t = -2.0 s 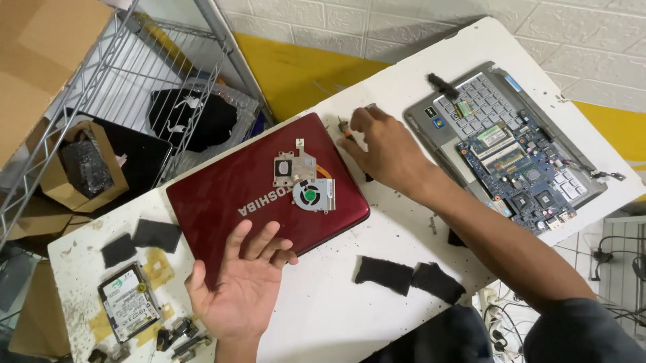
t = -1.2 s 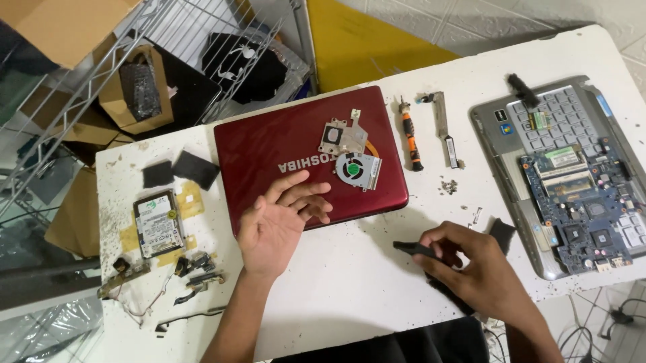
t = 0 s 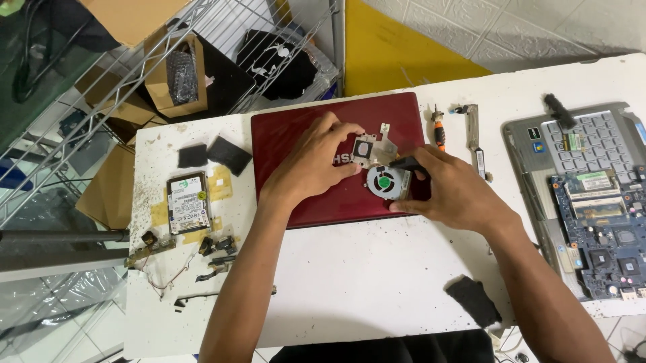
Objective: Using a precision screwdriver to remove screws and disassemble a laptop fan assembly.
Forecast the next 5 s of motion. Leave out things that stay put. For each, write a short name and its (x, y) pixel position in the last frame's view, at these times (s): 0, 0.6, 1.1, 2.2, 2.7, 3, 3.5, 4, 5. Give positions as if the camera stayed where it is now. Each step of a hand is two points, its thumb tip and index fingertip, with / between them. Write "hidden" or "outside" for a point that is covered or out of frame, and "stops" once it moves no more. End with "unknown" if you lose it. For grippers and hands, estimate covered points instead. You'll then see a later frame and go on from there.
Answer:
laptop fan and heatsink assembly: (382, 166) (379, 183) (377, 199) (374, 195) (391, 193) (368, 169) (359, 165) stops
orange and black precision screwdriver: (440, 135) (440, 135) (440, 135) (440, 135) (473, 125) (508, 106) (445, 138) (429, 164) (429, 162)
black rectangular foam pad: (407, 163) (420, 167) (418, 182) (399, 249) stops
left hand: (354, 172)/(360, 137) (357, 200)/(351, 155) (366, 191)/(355, 168) (358, 166)/(380, 136) (371, 187)/(395, 180) (344, 164)/(361, 156) (360, 173)/(353, 177) (353, 160)/(351, 171) (355, 165)/(357, 171)
right hand: (393, 211)/(404, 171) (403, 193)/(426, 189) (400, 200)/(407, 210) (448, 176)/(448, 172) (471, 121)/(480, 132) (510, 90)/(503, 107) (429, 138)/(443, 126) (400, 167)/(418, 158) (399, 167)/(417, 157)

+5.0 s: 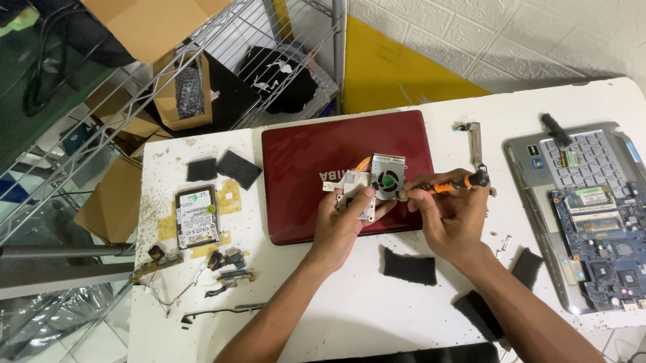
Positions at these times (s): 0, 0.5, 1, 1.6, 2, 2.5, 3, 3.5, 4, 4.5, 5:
laptop fan and heatsink assembly: (371, 185) (372, 188) (364, 188) (361, 193) (361, 193) (360, 196) (358, 199) stops
orange and black precision screwdriver: (444, 186) (426, 183) (413, 184) (408, 188) (403, 190) (401, 171) (392, 195) (391, 198) (389, 200) stops
left hand: (374, 188)/(374, 194) (371, 183)/(375, 188) (354, 190)/(362, 186) (357, 190)/(366, 180) (355, 187)/(366, 179) (354, 193)/(365, 179) (351, 195)/(365, 186) (354, 195)/(365, 184) (367, 206)/(364, 187) (375, 218)/(367, 193) (376, 220)/(369, 200)
right hand: (417, 191)/(437, 182) (403, 192)/(457, 165) (400, 184)/(431, 165) (401, 190)/(423, 167) (397, 196)/(416, 180) (388, 175)/(394, 175) (402, 198)/(413, 196) (419, 189)/(402, 189) (415, 190)/(393, 198) (408, 194)/(394, 218) (428, 200)/(391, 221)

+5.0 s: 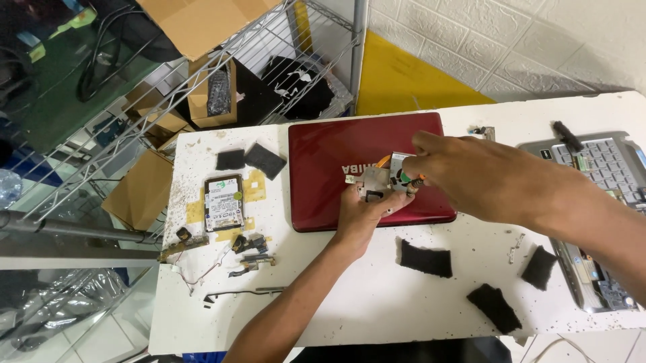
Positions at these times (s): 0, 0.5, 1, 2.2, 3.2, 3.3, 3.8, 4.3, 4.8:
orange and black precision screwdriver: (421, 176) hidden hidden (425, 180) (431, 179) (432, 179) (447, 177) (482, 196) (473, 216)
right hand: (457, 171)/(420, 193) (462, 173)/(423, 194) (447, 179)/(411, 173) (474, 181)/(435, 177) (437, 187)/(429, 172) (467, 176)/(454, 182) (449, 183)/(453, 170) (487, 196)/(476, 209) (478, 218)/(455, 200)

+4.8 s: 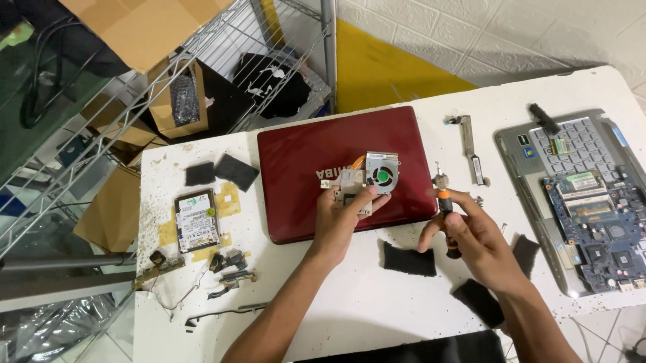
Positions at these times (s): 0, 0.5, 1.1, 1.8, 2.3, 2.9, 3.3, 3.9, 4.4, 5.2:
laptop fan and heatsink assembly: (366, 182) (373, 187) (380, 187) (377, 186) (371, 185) (378, 188) (376, 188) (376, 189) (368, 182) (357, 179)
orange and black precision screwdriver: (446, 212) (418, 221) (416, 219) (404, 216) (419, 217) (445, 204) (444, 202) (444, 199) (424, 186) (410, 165)
left hand: (379, 185)/(370, 178) (373, 181)/(345, 145) (381, 190)/(384, 188) (386, 197)/(388, 194) (361, 184)/(363, 172) (372, 191)/(344, 151) (378, 193)/(367, 166) (382, 195)/(379, 200) (372, 185)/(371, 191) (360, 178)/(362, 192)
right hand: (451, 215)/(428, 196) (415, 222)/(397, 232) (409, 216)/(397, 215) (394, 211)/(388, 204) (409, 218)/(399, 207) (435, 205)/(428, 194) (433, 202)/(427, 191) (434, 185)/(445, 221) (417, 189)/(421, 181) (413, 164)/(437, 180)

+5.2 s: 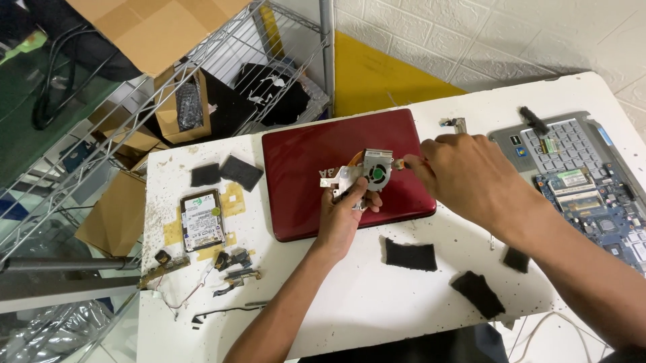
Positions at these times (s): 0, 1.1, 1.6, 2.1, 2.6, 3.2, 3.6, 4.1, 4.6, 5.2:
laptop fan and heatsink assembly: (361, 177) (360, 179) (368, 181) (370, 180) (378, 193) (370, 185) (368, 183) stops
orange and black precision screwdriver: (412, 163) (399, 155) (409, 164) (415, 167) (420, 178) (418, 168) stops
left hand: (364, 176)/(366, 190) (362, 180)/(363, 179) (367, 181)/(367, 179) (373, 182)/(374, 173) (377, 190)/(390, 188) (371, 182)/(383, 185) (369, 179)/(379, 182) (368, 178)/(378, 183) (366, 177)/(376, 180) (365, 176)/(373, 181)
right hand: (414, 162)/(437, 178) (427, 149)/(410, 157) (443, 168)/(395, 156) (429, 158)/(434, 158) (416, 164)/(438, 172) (457, 158)/(416, 162) (460, 156)/(426, 158) (457, 154)/(419, 158) (459, 154)/(420, 148) (449, 162)/(445, 164)

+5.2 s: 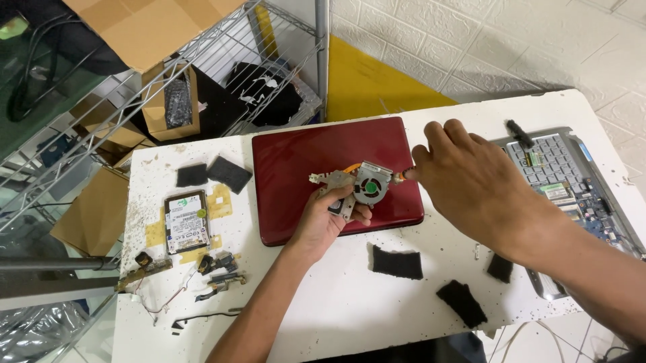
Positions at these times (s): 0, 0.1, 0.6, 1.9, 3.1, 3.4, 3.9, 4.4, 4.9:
laptop fan and heatsink assembly: (356, 189) (356, 189) (355, 188) (358, 192) (357, 191) (368, 199) (363, 193) stops
orange and black precision screwdriver: (410, 174) (411, 174) (410, 174) (407, 179) (437, 165) (425, 185) (443, 158) (406, 182) (398, 198)
left hand: (354, 184)/(362, 189) (355, 184)/(363, 189) (354, 184)/(362, 188) (357, 189)/(367, 193) (355, 189)/(363, 193) (362, 199)/(358, 170) (359, 190)/(365, 165) (351, 184)/(357, 164) (353, 180)/(357, 178)
right hand: (438, 173)/(434, 175) (441, 168)/(432, 175) (442, 164)/(442, 184) (405, 175)/(447, 186) (446, 171)/(442, 161) (425, 195)/(430, 183) (451, 160)/(445, 166) (412, 189)/(399, 185) (396, 202)/(387, 195)

